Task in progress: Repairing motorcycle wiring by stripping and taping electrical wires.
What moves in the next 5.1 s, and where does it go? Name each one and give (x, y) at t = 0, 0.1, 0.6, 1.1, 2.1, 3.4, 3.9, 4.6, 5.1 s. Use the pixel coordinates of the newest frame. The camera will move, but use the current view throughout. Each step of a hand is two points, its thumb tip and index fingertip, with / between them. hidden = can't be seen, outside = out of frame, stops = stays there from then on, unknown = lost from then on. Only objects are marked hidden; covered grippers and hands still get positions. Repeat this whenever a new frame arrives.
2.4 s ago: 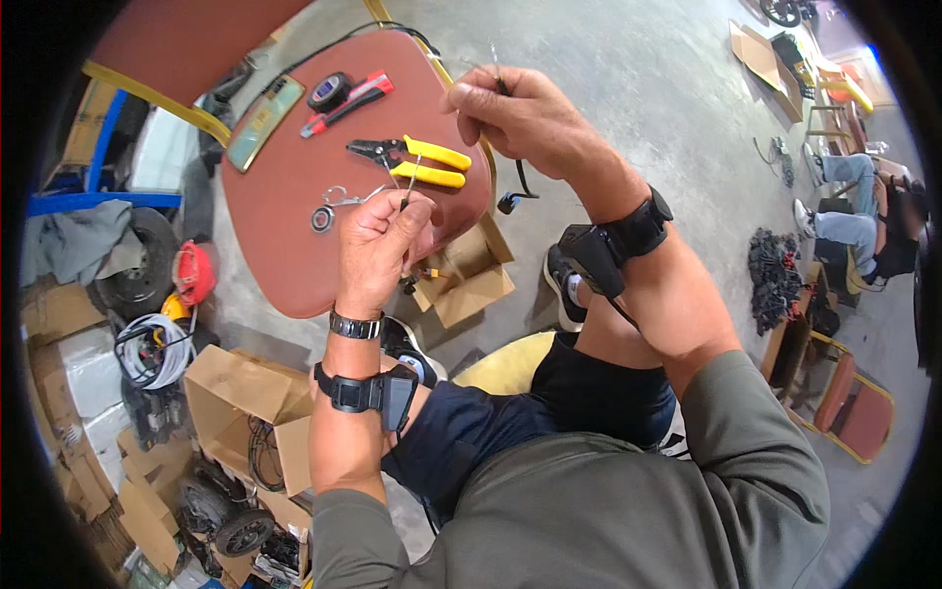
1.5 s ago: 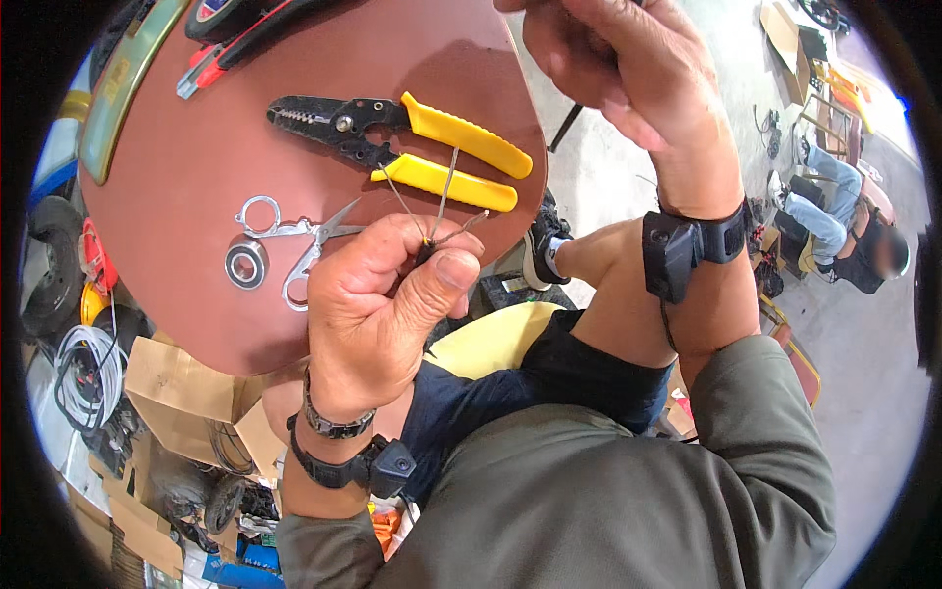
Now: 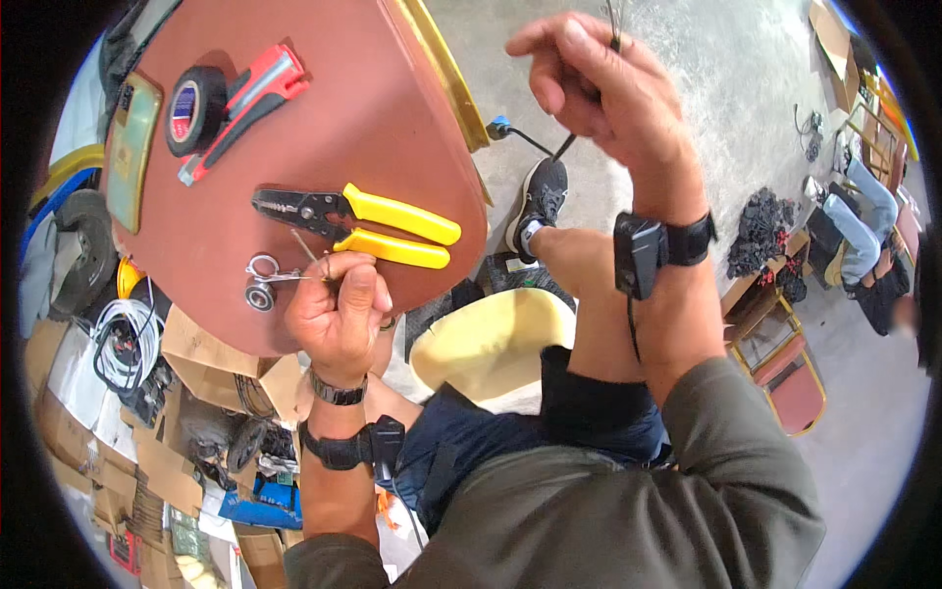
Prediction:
black cable with blue connector: (574, 135) (591, 156) (752, 243) (699, 449) (788, 337) (746, 376) (671, 434) (575, 344) (497, 315)
black cable with yellow connector: (339, 297) (346, 295) (372, 326) (359, 291) (356, 281) (357, 265) (365, 249) (525, 371) (482, 336)
left hand: (361, 271)/(365, 261) (366, 264)/(368, 257) (324, 260)/(319, 266) (374, 223)/(368, 233) (384, 238)/(375, 247) (395, 218)/(386, 232) (404, 209)/(398, 221) (580, 384)/(598, 328) (514, 332)/(509, 325)
right hand: (560, 31)/(513, 49) (588, 61)/(545, 81) (793, 190)/(766, 179) (743, 432)/(731, 421) (841, 294)/(824, 286) (805, 340)/(788, 334) (743, 393)/(726, 388) (660, 348)/(604, 340) (608, 318)/(605, 316)

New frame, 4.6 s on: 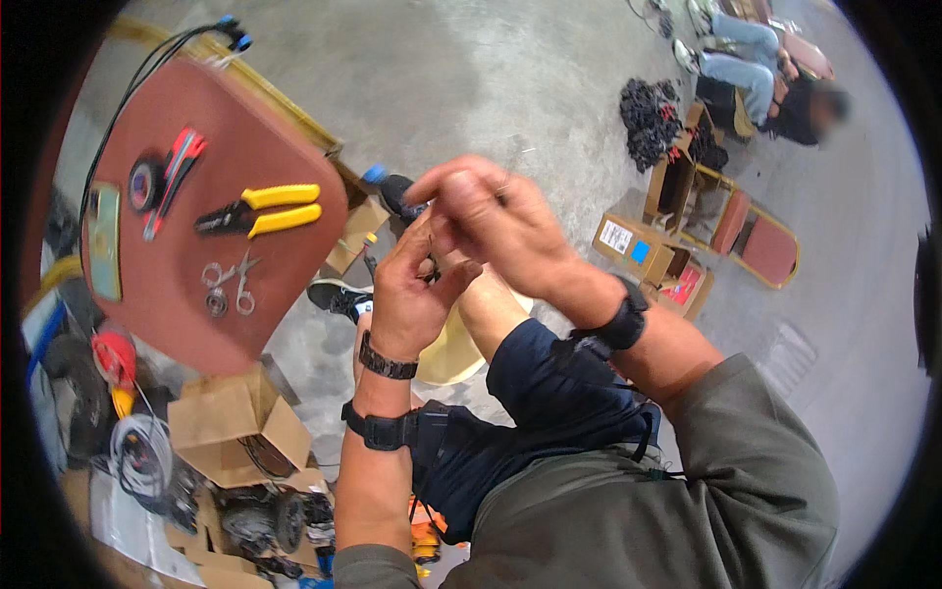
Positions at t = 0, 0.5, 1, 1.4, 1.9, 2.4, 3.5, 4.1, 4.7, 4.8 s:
black cable with blue connector: (427, 221) (405, 261) (404, 276) (401, 291) (402, 281) (410, 274) (386, 313) (379, 332) (406, 342) (407, 341)
black cable with yellow connector: (419, 272) (398, 280) (398, 283) (386, 291) (392, 284) (390, 283) (398, 337) (396, 356) (394, 372) (394, 383)
left hand: (473, 267)/(456, 213) (423, 268)/(422, 268) (408, 277)/(409, 285) (404, 296)/(406, 302) (408, 285)/(411, 286) (417, 277)/(421, 277) (406, 311)/(411, 296) (409, 331)/(423, 332) (378, 354)/(385, 330) (374, 367)/(379, 343)
right hand: (457, 175)/(426, 196) (532, 246)/(532, 248) (500, 271)/(493, 290) (501, 266)/(508, 276) (496, 266)/(503, 254) (494, 255)/(494, 245) (440, 273)/(426, 262) (388, 342)/(386, 345) (403, 338)/(402, 340) (401, 339)/(398, 338)

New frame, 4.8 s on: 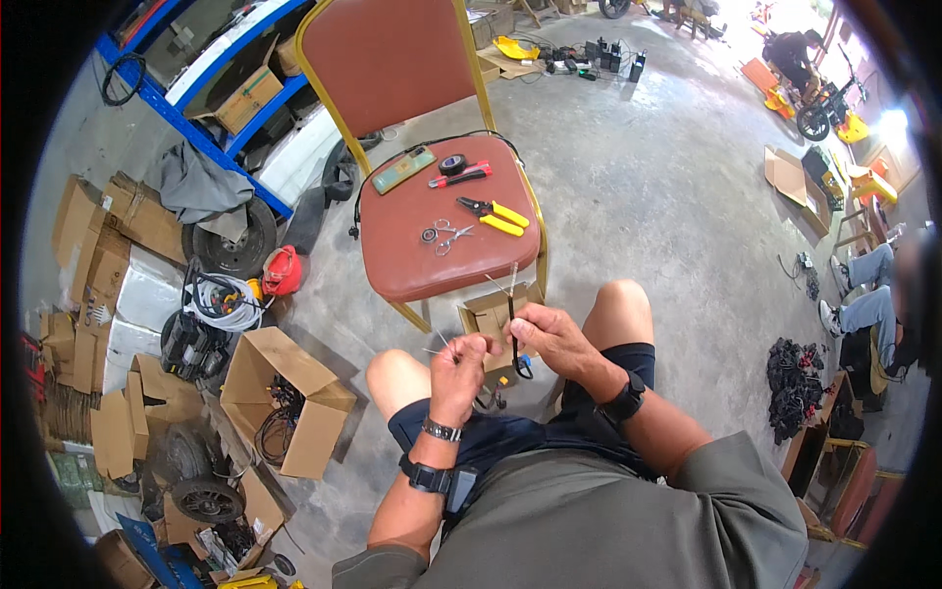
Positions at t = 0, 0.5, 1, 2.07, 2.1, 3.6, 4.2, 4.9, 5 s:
black cable with blue connector: (515, 339) (510, 373) (506, 386) (512, 340) (511, 339) (507, 321) stops
black cable with yellow connector: (471, 386) (473, 398) (466, 407) (490, 374) (489, 372) (467, 367) stops
left hand: (477, 338)/(490, 344) (476, 344)/(481, 340) (467, 355)/(469, 354) (507, 353)/(502, 337) (506, 354)/(500, 339) (462, 335)/(462, 326) (464, 339)/(462, 321) (452, 332)/(453, 319) (456, 333)/(454, 320)
right hand: (514, 322)/(510, 335) (502, 361)/(498, 364) (490, 375)/(489, 378) (488, 347)/(494, 343) (489, 346)/(495, 343) (497, 329)/(489, 326) (498, 328)/(489, 329) (489, 329)/(483, 329) (490, 329)/(484, 329)

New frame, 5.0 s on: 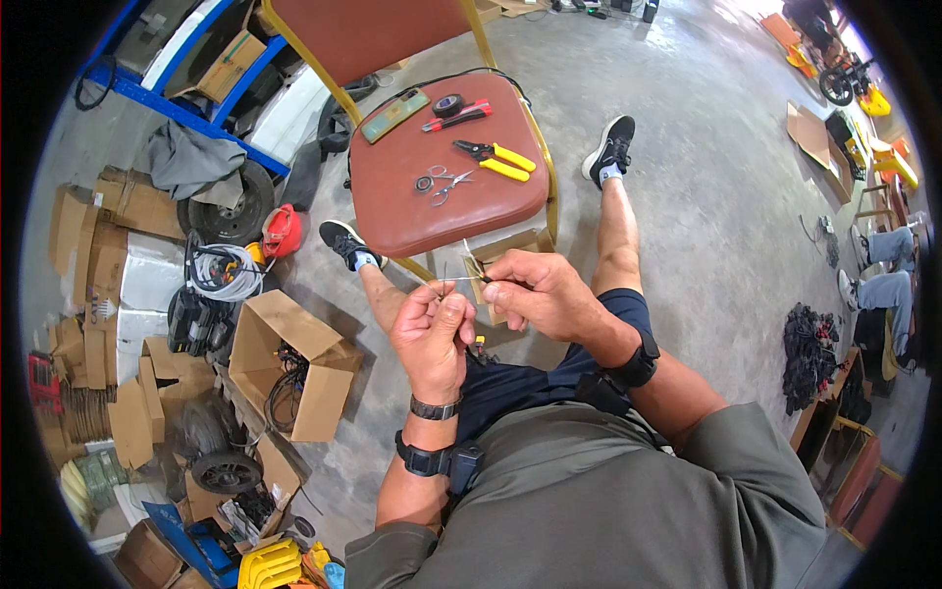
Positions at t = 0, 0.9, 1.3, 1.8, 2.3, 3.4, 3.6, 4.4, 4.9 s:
black cable with blue connector: (508, 284) (512, 284) (522, 284) (524, 293) (520, 294) (519, 302) (520, 301) (522, 292) (525, 293)
black cable with yellow connector: (458, 333) (451, 317) (460, 313) (460, 317) stops
left hand: (452, 297)/(450, 281) (474, 304)/(462, 290) (463, 316)/(468, 285) (478, 307)/(481, 292) (466, 313)/(480, 305) (464, 317)/(485, 317) (469, 318)/(485, 318) (469, 316)/(481, 314) (465, 317)/(479, 312)
right hand: (490, 292)/(484, 290) (497, 289)/(481, 288) (505, 277)/(492, 289) (500, 295)/(513, 292) (493, 305)/(493, 293) (493, 314)/(494, 303) (494, 315)/(495, 304) (497, 306)/(484, 298) (495, 306)/(486, 297)

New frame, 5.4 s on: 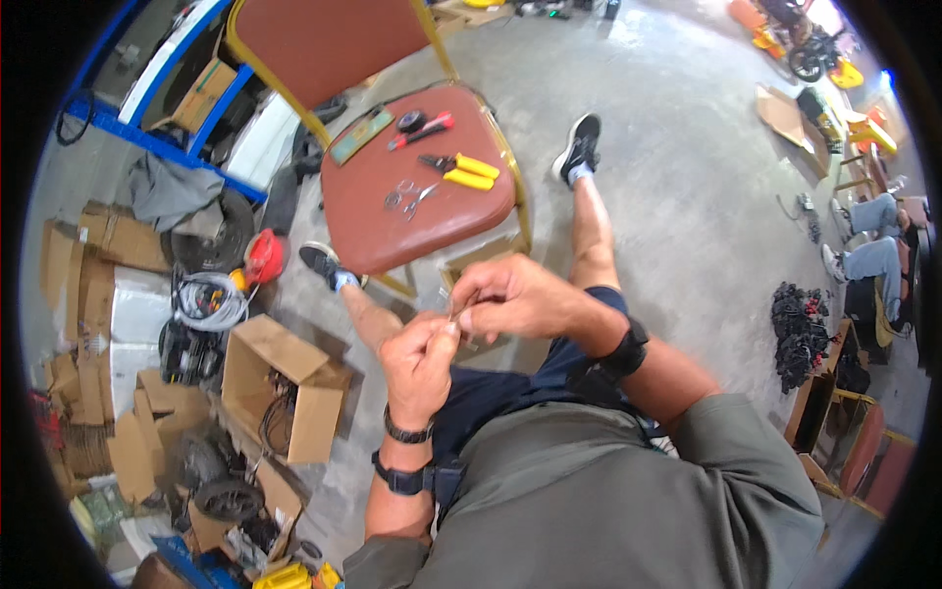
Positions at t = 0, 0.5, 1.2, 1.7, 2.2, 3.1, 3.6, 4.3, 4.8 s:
black cable with blue connector: (489, 302) (490, 298) (521, 325) (517, 320) (505, 331) (505, 303) (517, 288) (514, 294) (532, 305)
black cable with yellow connector: (442, 327) (443, 328) (466, 342) (463, 348) (461, 350) (435, 330) (434, 322) (464, 319) (464, 324)
left hand: (448, 331)/(457, 334) (450, 323)/(463, 334) (484, 339)/(488, 343) (485, 354)/(485, 356) (469, 352)/(475, 362) (479, 319)/(475, 322) (488, 307)/(482, 311) (490, 302)/(492, 309) (497, 305)/(495, 309)
right hand: (465, 322)/(454, 313) (466, 313)/(455, 307) (489, 317)/(490, 321) (497, 353)/(494, 341) (494, 363)/(497, 342) (488, 319)/(486, 301) (499, 300)/(485, 262) (499, 277)/(478, 261) (510, 295)/(511, 306)

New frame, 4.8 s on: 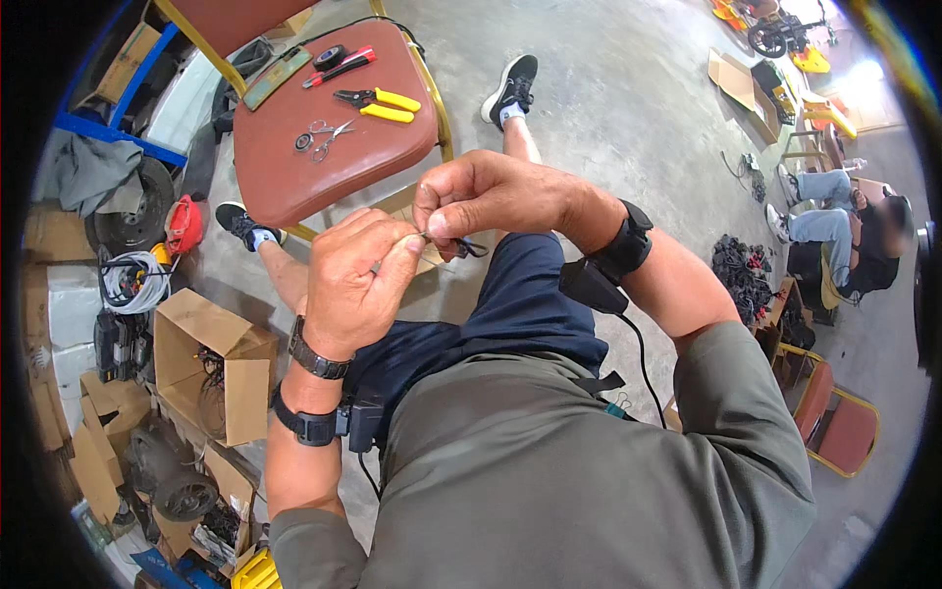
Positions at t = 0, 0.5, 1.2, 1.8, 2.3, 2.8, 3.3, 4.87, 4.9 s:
black cable with blue connector: (461, 240) (446, 226) (461, 241) (452, 236) (465, 225) (449, 261) (461, 253) stops
black cable with yellow connector: (380, 265) (389, 249) (346, 265) (368, 277) (395, 256) (396, 262) (381, 260) (373, 258) (373, 258)
left hand: (418, 240)/(416, 246) (401, 243)/(409, 264) (423, 268)/(415, 270) (422, 268)/(415, 265) (420, 244)/(435, 266) (411, 254)/(423, 268) (406, 265)/(388, 221) (406, 254)/(407, 234) (406, 253)/(407, 232)
right hand: (433, 228)/(436, 242) (435, 251)/(436, 236) (442, 261)/(445, 260) (432, 254)/(428, 254) (448, 246)/(438, 232) (440, 250)/(428, 245) (433, 231)/(423, 237) (421, 234)/(416, 243) (421, 234)/(416, 245)

